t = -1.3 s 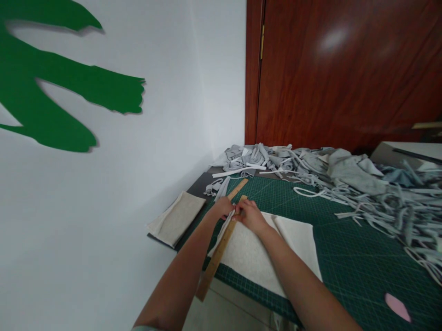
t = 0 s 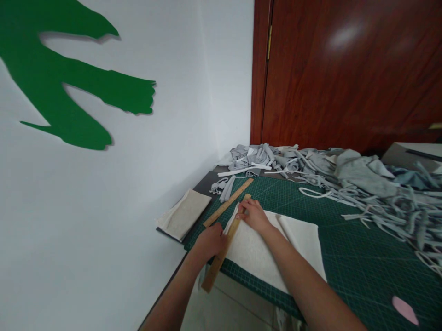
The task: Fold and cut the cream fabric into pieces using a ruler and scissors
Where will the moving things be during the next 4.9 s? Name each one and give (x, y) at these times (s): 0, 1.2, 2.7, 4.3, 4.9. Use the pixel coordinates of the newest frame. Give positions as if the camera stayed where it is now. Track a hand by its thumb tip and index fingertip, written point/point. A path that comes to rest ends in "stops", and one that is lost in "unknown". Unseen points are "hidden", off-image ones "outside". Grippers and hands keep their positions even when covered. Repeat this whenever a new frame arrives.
left hand: (221, 236)/(222, 236) (214, 250)/(217, 250) (242, 203)/(239, 199) unknown

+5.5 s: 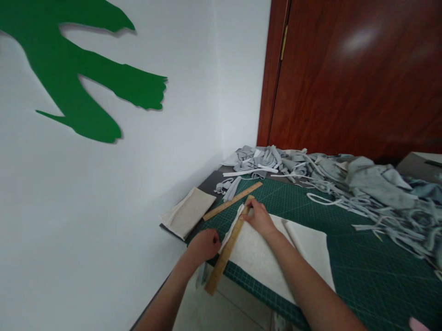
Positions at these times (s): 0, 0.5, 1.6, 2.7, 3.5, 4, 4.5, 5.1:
wide wooden ruler: (231, 242) (231, 242) (231, 241) (230, 240) (230, 241) (231, 233) (241, 217) (235, 227)
narrow wooden ruler: (233, 200) (233, 200) (233, 200) (233, 200) (233, 200) (233, 200) (215, 211) hidden
left hand: (213, 241)/(216, 244) (263, 273)/(248, 247) (266, 265)/(244, 244) (265, 248)/(249, 233) (267, 247)/(250, 232) (255, 233)/(251, 225) (261, 188)/(259, 183) (251, 182)/(250, 177)
right hand: (242, 217)/(246, 206) (242, 217)/(245, 207) (242, 216)/(244, 207) (242, 215)/(246, 195) stops

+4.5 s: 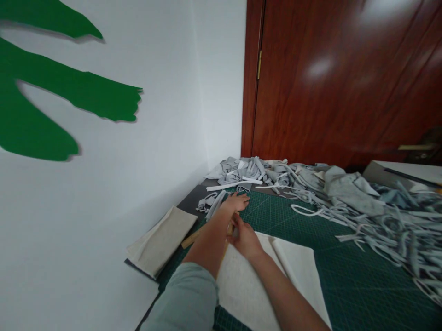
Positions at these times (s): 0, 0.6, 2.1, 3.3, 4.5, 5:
wide wooden ruler: (227, 241) (221, 253) (218, 257) (214, 273) (217, 276) (218, 275)
narrow wooden ruler: (198, 234) hidden hidden (215, 226) stops
left hand: (247, 204)/(245, 198) (236, 197)/(235, 192) (242, 197)/(242, 192) (246, 286)/(231, 265) (254, 315)/(237, 283) (252, 321)/(235, 289)

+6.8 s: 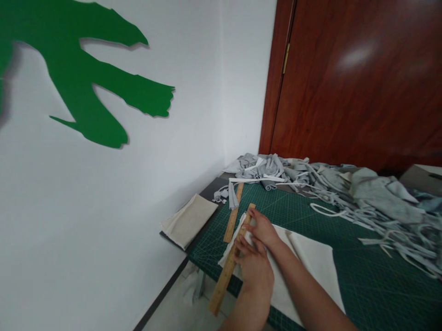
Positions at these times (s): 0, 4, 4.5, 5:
left hand: (255, 254)/(252, 239) (263, 263)/(259, 256) (264, 262)/(261, 258) (265, 257)/(255, 246)
right hand: (245, 226)/(246, 210) (229, 245)/(234, 256) (228, 249)/(233, 257) (230, 240)/(232, 245)

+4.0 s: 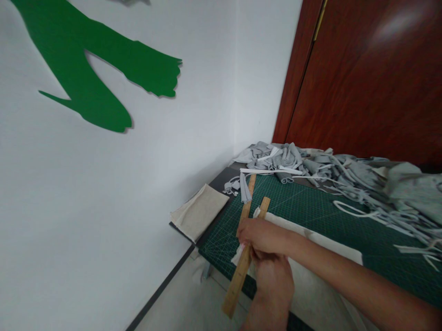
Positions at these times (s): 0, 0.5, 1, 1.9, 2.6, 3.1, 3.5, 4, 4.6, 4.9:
pink tailor's chalk: (242, 246) (241, 249) (245, 239) (256, 217) (252, 226) (251, 223) (257, 222) (253, 224) stops
left hand: (277, 260)/(273, 252) (279, 260)/(275, 254) (281, 255)/(269, 243) stops
right hand: (243, 242)/(248, 254) (241, 245)/(246, 254) (244, 236)/(245, 241) (258, 212)/(256, 220) (252, 223)/(252, 229) (250, 220)/(251, 227) (256, 220)/(256, 226) (253, 220)/(255, 229) (252, 223)/(247, 227) (253, 223)/(252, 230)

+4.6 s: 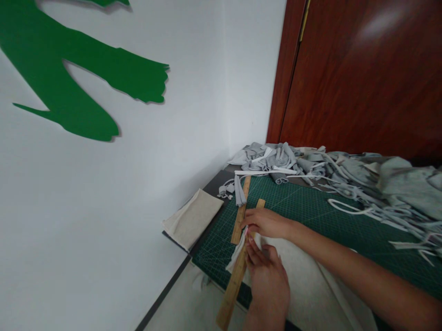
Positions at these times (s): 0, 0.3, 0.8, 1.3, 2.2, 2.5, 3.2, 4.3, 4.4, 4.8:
wide wooden ruler: (241, 261) (241, 261) (241, 261) (242, 260) (241, 258) (241, 259) (241, 259) (239, 253) (240, 252) (242, 248)
pink tailor's chalk: (247, 228) (247, 231) (243, 237) (252, 209) (256, 213) (254, 223) (249, 224) outside outside outside
left hand: (271, 259)/(264, 247) (272, 259)/(264, 248) (272, 260)/(264, 248) (271, 259)/(264, 248) (269, 259)/(263, 247) (269, 259)/(263, 247) (269, 259)/(263, 247) (256, 251)/(258, 240) (255, 249)/(258, 240) (249, 245)/(252, 238)
right hand: (247, 228)/(242, 233) (248, 228)/(247, 235) (242, 234)/(242, 239) (252, 209)/(256, 214) (254, 212)/(253, 216) (252, 221)/(253, 227) (248, 221)/(250, 225) outside/(437, 306) unknown

